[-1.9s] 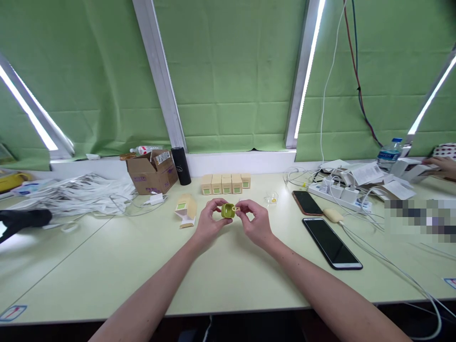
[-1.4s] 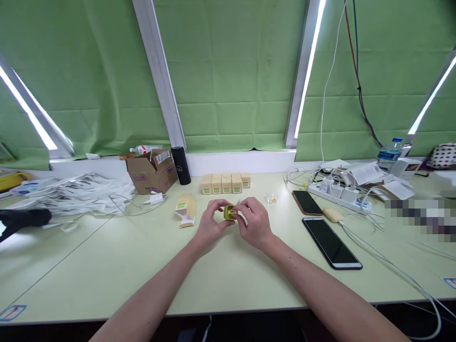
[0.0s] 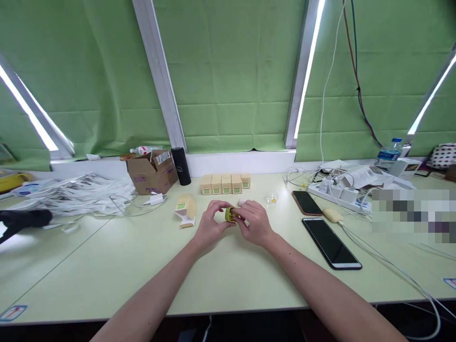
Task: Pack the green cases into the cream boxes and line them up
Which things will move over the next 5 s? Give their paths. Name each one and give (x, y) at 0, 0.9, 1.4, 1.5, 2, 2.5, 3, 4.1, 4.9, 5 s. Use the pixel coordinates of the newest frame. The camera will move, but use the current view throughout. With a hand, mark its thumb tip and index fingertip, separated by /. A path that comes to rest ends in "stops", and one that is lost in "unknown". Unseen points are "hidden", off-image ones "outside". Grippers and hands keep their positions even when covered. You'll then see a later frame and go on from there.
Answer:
left hand: (233, 221)/(231, 209) (225, 210)/(226, 207) (228, 212)/(228, 215) (228, 212)/(228, 215) (227, 211)/(227, 215) (226, 211)/(226, 215) (224, 209)/(223, 213) (228, 215)/(230, 203) stops
right hand: (237, 215)/(232, 215) (240, 215)/(237, 202) (239, 218)/(234, 205) (239, 218)/(234, 205) (238, 218)/(234, 205) (239, 217)/(235, 204) (239, 217)/(236, 204) (238, 216)/(228, 212) stops

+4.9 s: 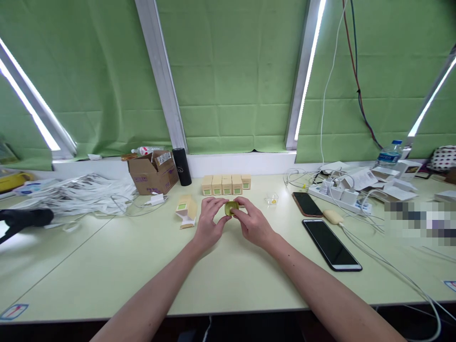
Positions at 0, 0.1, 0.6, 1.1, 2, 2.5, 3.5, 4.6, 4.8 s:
green plastic case cap: (232, 208) (231, 208) (231, 207) (229, 210) (231, 215) (225, 204) (221, 202) (226, 206) (227, 206)
left hand: (227, 213)/(229, 202) (227, 214)/(229, 202) (228, 213)/(227, 200) (224, 208)/(222, 216) (229, 219)/(236, 209) (227, 209)/(223, 197) (218, 201)/(221, 198) (226, 207)/(226, 202) (227, 208)/(225, 202)
right hand: (238, 216)/(227, 213) (238, 216)/(227, 213) (239, 215)/(232, 201) (238, 218)/(229, 203) (234, 215)/(234, 202) (250, 208)/(247, 197) (244, 202)/(242, 203) (234, 207)/(234, 202) (233, 207)/(232, 203)

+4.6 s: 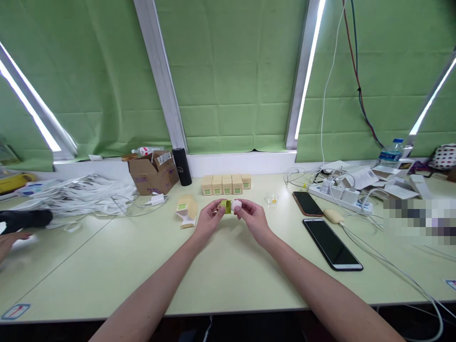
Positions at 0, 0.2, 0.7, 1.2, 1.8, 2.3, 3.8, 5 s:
left hand: (227, 207)/(226, 202) (227, 207)/(226, 202) (231, 211)/(227, 204) (233, 213)/(226, 211) (234, 215)/(226, 215) (235, 215)/(231, 202) (231, 218)/(232, 198) (233, 212)/(236, 202)

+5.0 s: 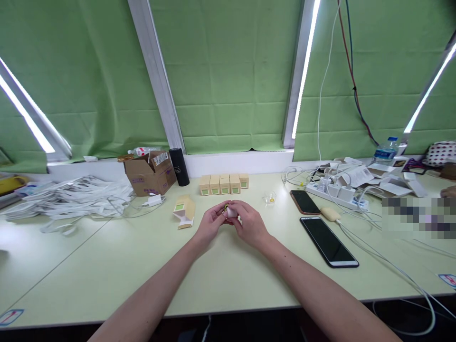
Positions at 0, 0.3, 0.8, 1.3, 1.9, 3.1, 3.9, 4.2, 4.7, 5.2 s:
small white plastic insert: (231, 212) (230, 212) (230, 210) (230, 213) (229, 211) (227, 210) (227, 208) (228, 208) (231, 200) (228, 203)
left hand: (231, 212)/(233, 202) (231, 210)/(231, 202) (231, 209)/(231, 201) (230, 211)/(231, 201) (232, 210)/(229, 200) (232, 211)/(231, 201) (231, 209)/(228, 198) (229, 208)/(229, 199) (222, 205)/(225, 201) (229, 217)/(234, 203)
right hand: (233, 215)/(226, 209) (234, 214)/(227, 208) (234, 215)/(227, 208) (233, 216)/(226, 208) (235, 215)/(226, 206) (234, 215)/(225, 204) (233, 216)/(225, 200) (234, 217)/(230, 201) (233, 210)/(234, 200) (234, 204)/(233, 209)

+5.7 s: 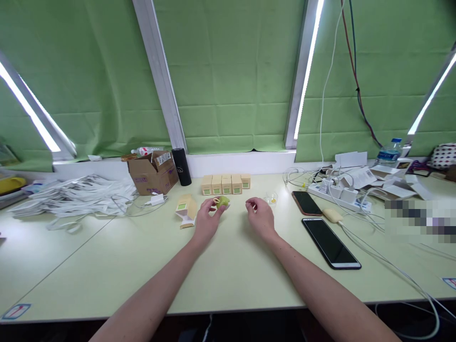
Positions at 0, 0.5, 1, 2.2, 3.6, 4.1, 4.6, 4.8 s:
green plastic case cap: (222, 201) (221, 200) (215, 198) (221, 199) (230, 207) stops
small white plastic insert: (226, 206) (223, 205) (219, 202) (224, 204) (234, 212) hidden hidden hidden
clear case cover with yellow piece: (271, 199) (273, 198) (241, 200) (237, 211) (236, 216) stops
small cream hanging loop: (217, 200) (215, 199) hidden hidden (223, 205) stops
left hand: (224, 204)/(223, 201) (222, 203)/(220, 201) (216, 199)/(215, 200) (221, 202)/(222, 201) (231, 211)/(230, 204) (233, 213)/(232, 206) stops
right hand: (248, 203)/(246, 205) (260, 205)/(264, 201) (238, 216)/(233, 205) (244, 197)/(234, 215) (237, 202)/(233, 216) stops

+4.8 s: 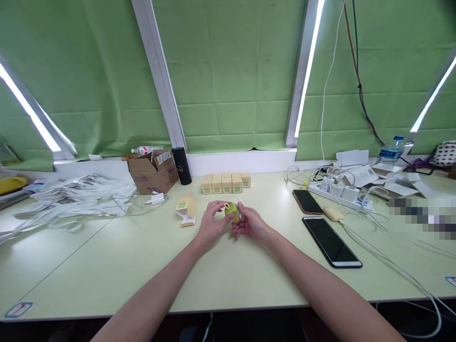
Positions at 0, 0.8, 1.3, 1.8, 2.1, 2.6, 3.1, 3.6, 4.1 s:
green plastic case cap: (231, 208) (235, 208) (230, 202) (229, 204) (232, 205) (240, 197) (232, 202) (227, 211) (228, 214)
clear case cover with yellow piece: (236, 216) (237, 215) (230, 208) (230, 209) (234, 210) (243, 203) (233, 208) (228, 217) (229, 219)
small cream hanging loop: (227, 204) hidden hidden hidden hidden (237, 192) (224, 201) hidden hidden
left hand: (235, 213)/(233, 207) (233, 213)/(230, 204) (229, 207)/(225, 202) (228, 206)/(224, 204) (231, 209)/(225, 206) (219, 206)/(220, 210) (228, 206)/(225, 203) (230, 218)/(226, 204) (227, 218)/(225, 203)
right hand: (237, 201)/(231, 216) (242, 202)/(232, 216) (232, 213)/(234, 200) (231, 214)/(231, 200) (228, 218)/(231, 199) (248, 198)/(244, 201) (234, 212)/(240, 198) (243, 219)/(241, 199) (244, 218)/(241, 200)

